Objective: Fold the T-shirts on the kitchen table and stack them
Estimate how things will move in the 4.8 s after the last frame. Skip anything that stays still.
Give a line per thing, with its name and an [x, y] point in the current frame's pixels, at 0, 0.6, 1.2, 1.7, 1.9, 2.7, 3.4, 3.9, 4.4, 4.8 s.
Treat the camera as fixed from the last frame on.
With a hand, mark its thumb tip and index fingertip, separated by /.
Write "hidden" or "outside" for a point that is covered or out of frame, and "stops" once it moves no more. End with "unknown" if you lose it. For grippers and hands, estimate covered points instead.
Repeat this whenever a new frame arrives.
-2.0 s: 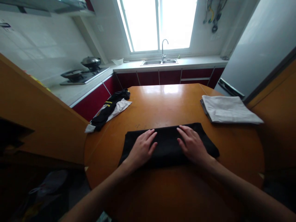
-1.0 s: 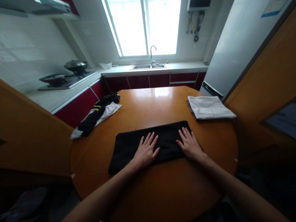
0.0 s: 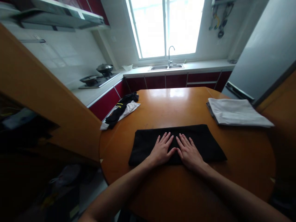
plain black T-shirt: [175, 144] [175, 144] [175, 144] [175, 144] [175, 144] [175, 144] [173, 146] [172, 120] [170, 127] [172, 132]
left hand: [175, 149]/[174, 137] [151, 147]/[151, 137] [172, 143]/[172, 134] [172, 144]/[173, 134] [172, 144]/[172, 134] [171, 136]/[168, 127] [143, 135]/[139, 133] [137, 115]/[137, 111] [137, 137]/[140, 137] [138, 131]/[141, 127]
right hand: [178, 149]/[176, 138] [178, 149]/[177, 139] [178, 149]/[176, 138] [178, 137]/[179, 127] [178, 137]/[180, 127] [191, 130]/[194, 124] [200, 130]/[199, 127] [204, 108]/[206, 107] [208, 134]/[203, 132] [216, 122]/[211, 120]

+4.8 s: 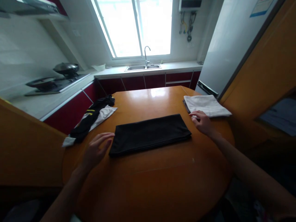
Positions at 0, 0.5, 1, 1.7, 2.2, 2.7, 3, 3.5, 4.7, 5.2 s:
plain black T-shirt: [150, 134] [150, 134] [150, 134] [151, 134] [150, 134] [150, 134] [156, 135] [156, 136] [139, 139] [139, 139]
right hand: [190, 119]/[186, 117] [166, 125]/[168, 117] [162, 129]/[163, 122] [180, 124]/[183, 126] [178, 123]/[180, 124] [180, 118]/[178, 115] [184, 116]/[182, 111] [176, 113]/[175, 107] [152, 120]/[151, 118] [149, 128]/[150, 121]

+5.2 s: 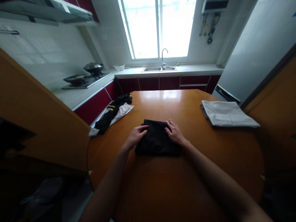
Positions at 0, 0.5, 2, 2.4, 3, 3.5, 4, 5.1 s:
left hand: [148, 131]/[149, 127] [147, 132]/[146, 125] [150, 130]/[150, 123] [148, 131]/[148, 124] [142, 132]/[140, 135] [143, 134]/[141, 134] [142, 134]/[141, 132] unknown
right hand: [165, 129]/[166, 121] [166, 129]/[166, 122] [164, 130]/[165, 122] [151, 144]/[151, 133] [144, 156]/[144, 144] [145, 157]/[143, 147] [143, 163]/[142, 147] [163, 133]/[166, 124]

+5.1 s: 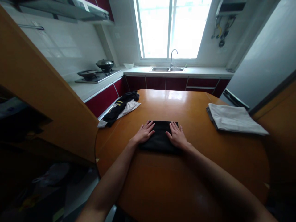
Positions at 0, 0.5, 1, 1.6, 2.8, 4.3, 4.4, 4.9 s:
plain black T-shirt: [160, 137] [160, 137] [160, 137] [161, 137] [175, 134] [225, 117] [225, 117] [220, 118]
right hand: [168, 130]/[171, 122] [157, 143]/[160, 132] [159, 130]/[163, 120] [178, 132]/[179, 134] [192, 131]/[194, 131] [246, 114]/[246, 113] [245, 112]/[245, 110] [231, 109]/[235, 105]

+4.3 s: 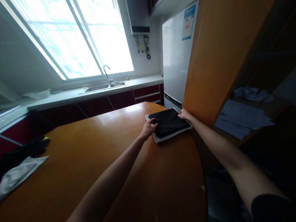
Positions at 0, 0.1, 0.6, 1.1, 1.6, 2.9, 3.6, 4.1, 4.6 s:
black T-shirt with yellow and white print: [22, 152] [22, 152] [22, 152] [22, 152] [22, 152] [22, 152] outside outside outside
left hand: [158, 123]/[155, 118] [155, 121]/[154, 116] [163, 121]/[158, 115] [159, 120]/[157, 115] [121, 140]/[121, 134] [97, 189]/[99, 176] outside outside [56, 184]/[67, 175]
right hand: [177, 116]/[178, 115] [176, 115]/[176, 112] [167, 115]/[169, 110] [162, 126]/[165, 120] [132, 155]/[136, 141] [110, 181]/[115, 167] stops

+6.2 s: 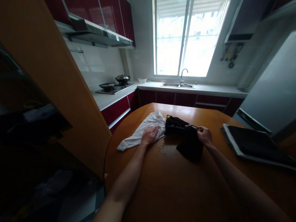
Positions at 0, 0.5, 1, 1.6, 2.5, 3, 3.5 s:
black T-shirt with yellow and white print: [186, 135] [201, 152] [199, 153] [208, 168] [212, 167] [205, 166] [191, 110]
white T-shirt: [144, 131] [139, 130] [143, 130] [138, 125] [143, 122] stops
left hand: [157, 131]/[157, 127] [152, 126]/[150, 124] [164, 133]/[165, 129] [159, 128]/[160, 122] [186, 137]/[188, 135] [172, 140]/[177, 137] [174, 91]/[173, 92]
right hand: [198, 130]/[196, 129] [215, 157]/[215, 158] [198, 143]/[196, 137] [210, 155]/[210, 152] [237, 151]/[234, 143] [222, 152]/[219, 148] [208, 94]/[208, 92]

